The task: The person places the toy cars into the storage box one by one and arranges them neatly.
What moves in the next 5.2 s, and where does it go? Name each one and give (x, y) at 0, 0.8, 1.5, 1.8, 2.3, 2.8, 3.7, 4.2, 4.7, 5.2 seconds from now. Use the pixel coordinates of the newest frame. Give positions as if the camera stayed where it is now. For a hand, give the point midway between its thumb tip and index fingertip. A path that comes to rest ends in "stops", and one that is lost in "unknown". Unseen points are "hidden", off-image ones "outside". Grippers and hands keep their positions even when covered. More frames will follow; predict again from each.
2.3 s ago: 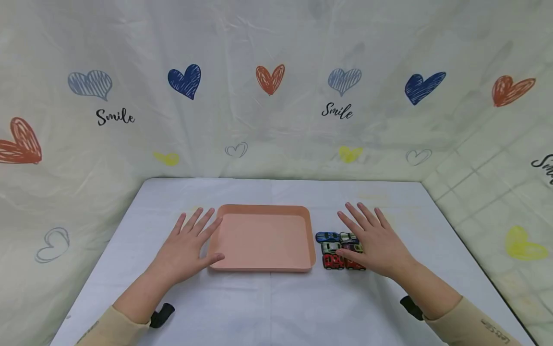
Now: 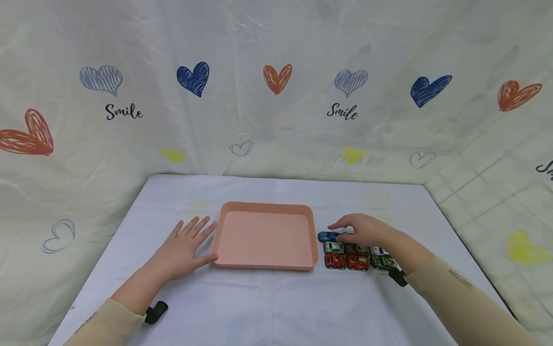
blue toy car: (329, 236) (328, 236) (327, 233) (328, 229) (330, 221) (318, 214) (264, 221) (251, 234) (248, 239) (241, 245)
right hand: (340, 235) (335, 236) (333, 233) (336, 229) (338, 221) (324, 214) (271, 220) (256, 232) (252, 239) (246, 244)

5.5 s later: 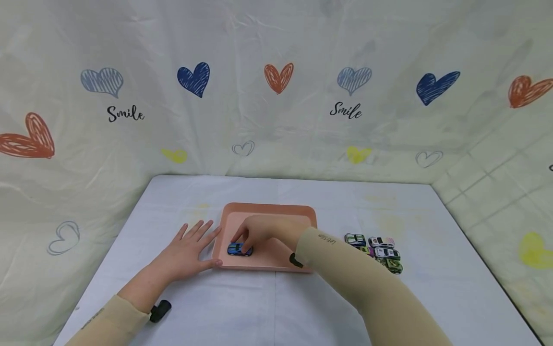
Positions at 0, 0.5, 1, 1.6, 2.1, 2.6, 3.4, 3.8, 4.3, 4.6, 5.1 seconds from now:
right hand: (244, 249) (242, 251) (242, 248) (253, 235) (276, 223) (311, 225) (344, 239) (343, 248) (341, 248) (341, 249) (341, 243)

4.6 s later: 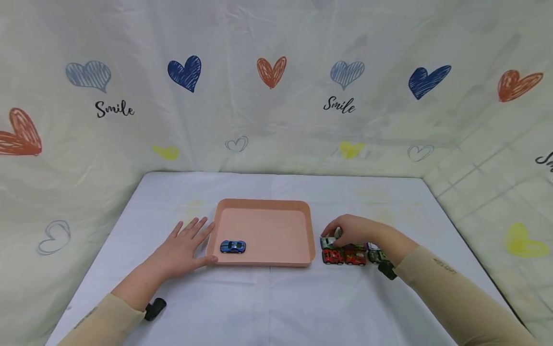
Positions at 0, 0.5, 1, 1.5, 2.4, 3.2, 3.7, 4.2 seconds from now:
pale green toy car: (330, 242) (331, 237) (332, 227) (322, 220) (285, 214) (250, 221) (242, 228) (237, 230)
right hand: (335, 243) (335, 237) (337, 227) (328, 219) (291, 213) (254, 221) (244, 228) (240, 229)

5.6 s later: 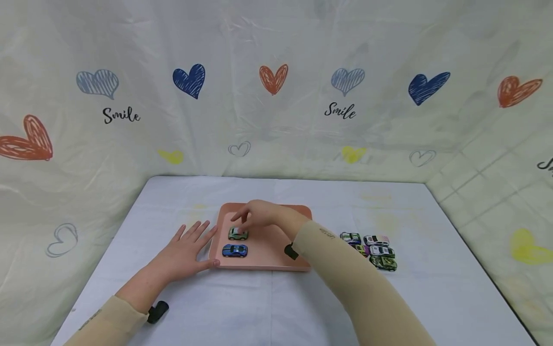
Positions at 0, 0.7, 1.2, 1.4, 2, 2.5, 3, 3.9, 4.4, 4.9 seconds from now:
red toy car: (335, 262) (335, 262) (335, 262) (335, 262) (335, 262) (335, 262) (334, 261) (334, 260) (337, 244) (323, 230)
right hand: (241, 227) (264, 214) (295, 217) (306, 223) (333, 231) (339, 247) (341, 261) (340, 261) (342, 246) (329, 231)

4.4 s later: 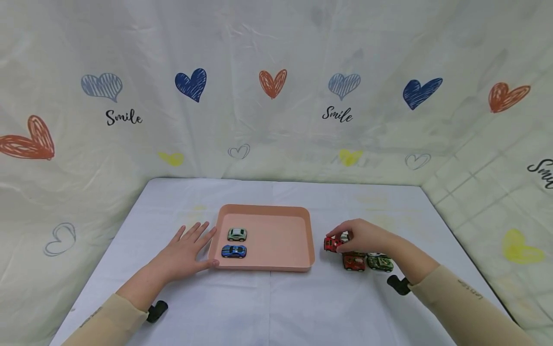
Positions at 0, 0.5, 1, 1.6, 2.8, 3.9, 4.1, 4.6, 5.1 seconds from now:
red toy car: (334, 244) (321, 230) (292, 217) (265, 216) (246, 221) (239, 220) stops
right hand: (339, 246) (326, 231) (298, 219) (269, 218) (250, 221) (241, 219) (242, 218) (249, 211) (278, 206)

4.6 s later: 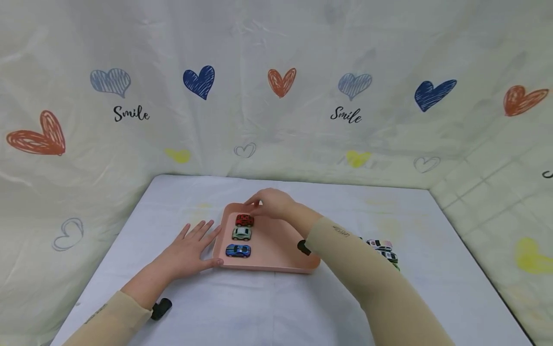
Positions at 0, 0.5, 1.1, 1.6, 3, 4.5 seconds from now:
white, green and black toy car: (354, 242) (354, 242) (354, 242) (354, 242) (352, 240) (323, 222)
right hand: (255, 210) (284, 206) (330, 224) (356, 234) (356, 241) (327, 221)

